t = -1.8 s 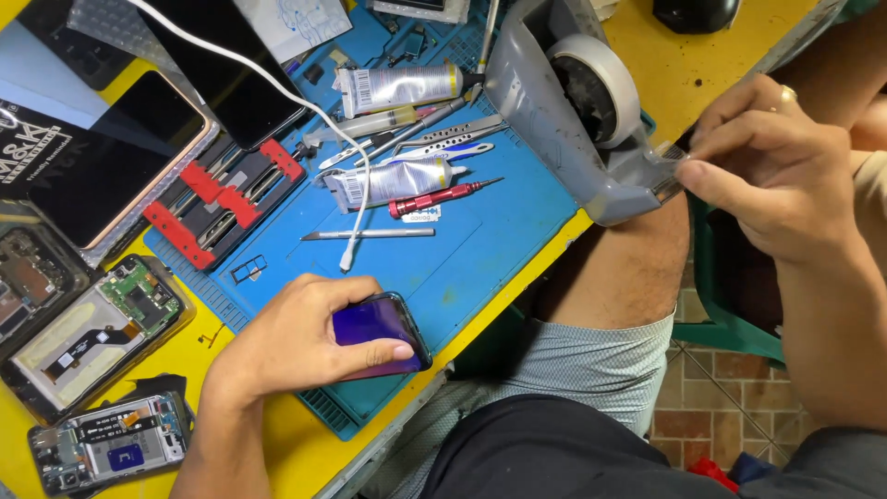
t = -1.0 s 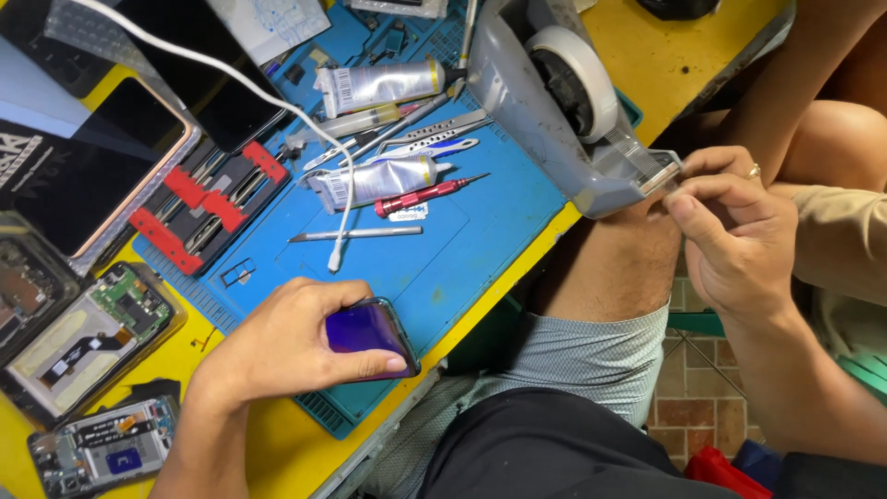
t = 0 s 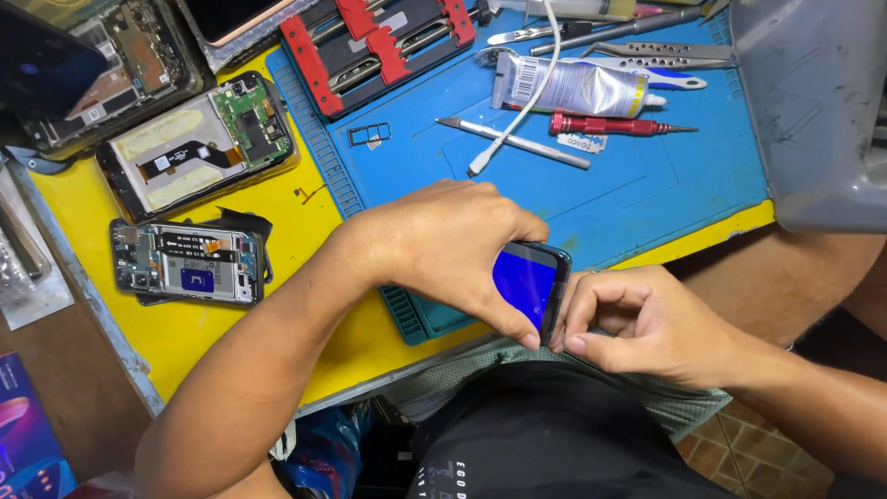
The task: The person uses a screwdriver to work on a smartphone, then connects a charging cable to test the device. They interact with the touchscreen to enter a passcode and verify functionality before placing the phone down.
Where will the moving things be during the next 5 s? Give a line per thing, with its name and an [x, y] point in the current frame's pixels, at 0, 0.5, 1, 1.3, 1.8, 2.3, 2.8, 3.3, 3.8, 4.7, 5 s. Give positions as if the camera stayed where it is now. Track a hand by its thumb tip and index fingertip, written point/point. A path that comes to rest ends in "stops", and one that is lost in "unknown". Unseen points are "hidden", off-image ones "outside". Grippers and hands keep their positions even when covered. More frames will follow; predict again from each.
smartphone with blue frame and lit screen: [527, 288] [527, 292] [523, 292] [521, 296] [496, 289] [469, 278] [434, 126] [505, 170] [463, 142] [423, 153] [418, 157]
left hand: [533, 348]/[498, 270] [538, 358]/[497, 274] [539, 328]/[499, 279] [532, 355]/[497, 280] [510, 344]/[486, 278] [468, 307]/[527, 253] [320, 95]/[395, 52] [444, 168]/[482, 148] [407, 150]/[440, 122] [330, 142]/[419, 110] [326, 142]/[412, 110]
right hand: [566, 345]/[575, 350] [558, 345]/[563, 348] [558, 342]/[564, 347] [560, 349]/[558, 346] [535, 339]/[548, 330] [503, 339]/[519, 249] [498, 256]/[500, 176] [513, 107]/[521, 72] [479, 156]/[481, 131] [479, 304]/[453, 273] [462, 302]/[440, 277]

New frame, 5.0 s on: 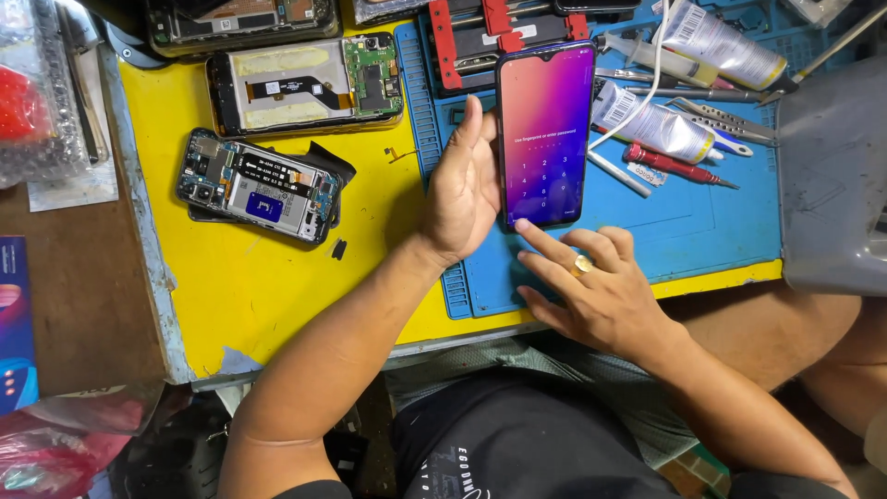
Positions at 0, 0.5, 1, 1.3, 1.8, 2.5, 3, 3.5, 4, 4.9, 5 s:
left hand: [475, 101]/[548, 97] [477, 114]/[549, 93] [481, 111]/[548, 90] [478, 116]/[527, 91] [477, 117]/[527, 95] [479, 128]/[541, 103] [475, 132]/[527, 88] [463, 120]/[513, 75] [483, 135]/[523, 88] stops
right hand: [527, 280]/[518, 251] [604, 241]/[585, 222] [559, 256]/[545, 235] [536, 253]/[522, 227] [554, 253]/[549, 239] [528, 245]/[530, 200] [572, 228]/[568, 184] [566, 256]/[553, 239] [518, 245]/[514, 206] [521, 251]/[523, 219] [526, 254]/[532, 220]

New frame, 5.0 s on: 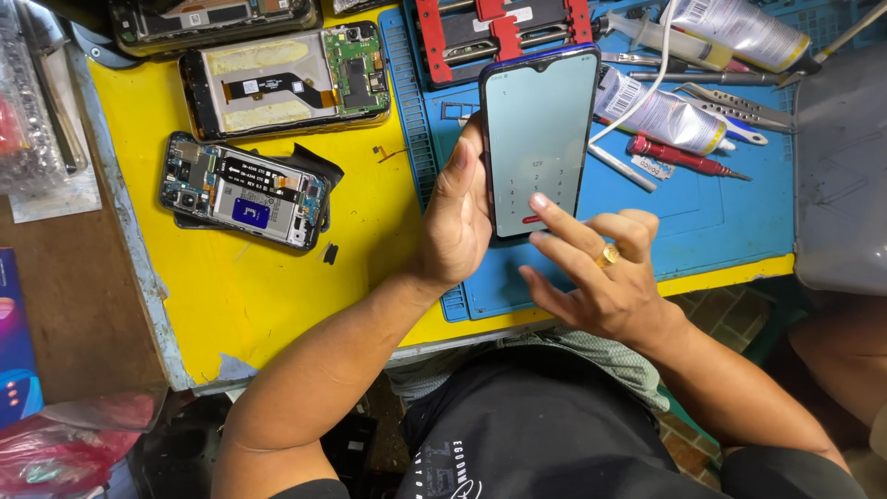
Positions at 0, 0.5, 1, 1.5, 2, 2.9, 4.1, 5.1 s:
left hand: [470, 145]/[514, 82] [467, 146]/[509, 83] [464, 144]/[507, 83] [461, 143]/[507, 81] [451, 137]/[500, 76] [472, 141]/[503, 72] [451, 127]/[514, 66] [467, 135]/[535, 76]
right hand: [524, 267]/[530, 232] [528, 271]/[532, 244] [542, 262]/[548, 237] [529, 279]/[531, 256] [554, 268]/[554, 252] [553, 265]/[548, 248] [541, 288]/[538, 266] [577, 208]/[597, 143]

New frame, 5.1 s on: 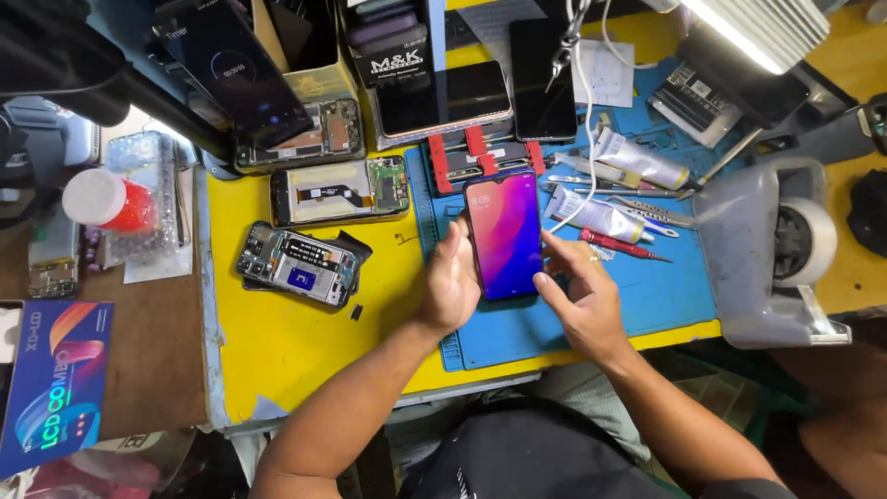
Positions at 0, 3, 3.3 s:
smartphone with blue frame and lit screen: [504, 236] [521, 224] [568, 255]
left hand: [457, 223]/[501, 190] [466, 200]/[520, 186] [513, 248]/[563, 218]
right hand: [538, 276]/[547, 231] outside [570, 342]/[622, 243]

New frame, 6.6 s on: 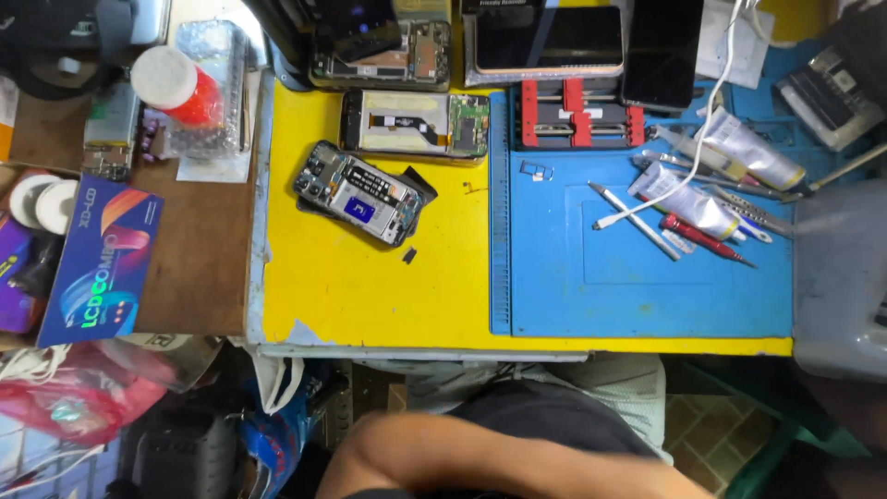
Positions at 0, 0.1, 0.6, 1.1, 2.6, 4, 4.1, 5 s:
opened phone with blue battery sticker: [356, 194] [356, 194] [356, 194] [355, 189] [384, 204] [356, 212] stops
phone frame with green board and flex cable: [414, 125] [414, 125] [414, 125] [414, 125] [414, 125] [399, 122] [399, 122] [497, 233]
left hand: outside [625, 449]/[643, 449] [385, 252]/[374, 217] [401, 242]/[388, 234] [382, 226]/[380, 206] [338, 238]/[304, 211] [339, 241]/[306, 215] [377, 205]/[409, 196]

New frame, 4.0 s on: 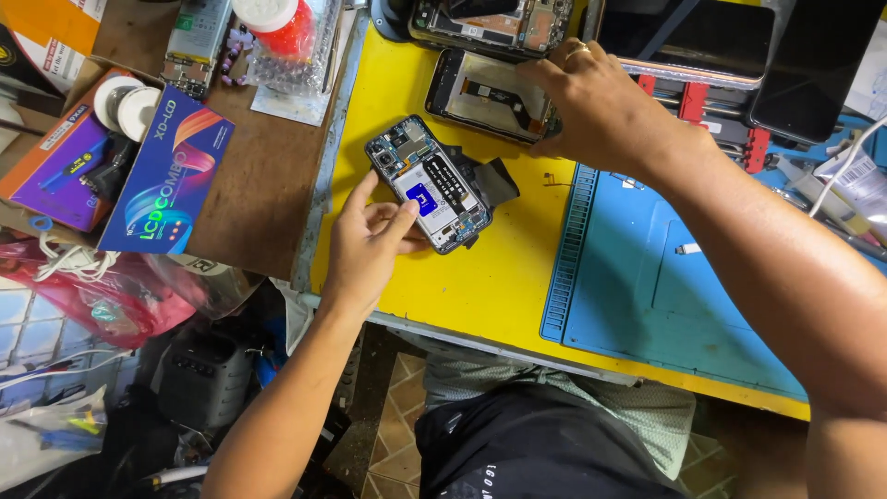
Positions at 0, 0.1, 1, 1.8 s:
phone frame with green board and flex cable: [496, 97] [497, 97] [589, 242] [639, 292]
left hand: [411, 209]/[377, 172] [411, 213]/[377, 176] [471, 186]/[498, 181] [616, 308]/[612, 292]
right hand: [535, 161]/[521, 67] [533, 161]/[525, 65] [639, 291]/[610, 207] [752, 251]/[762, 243]

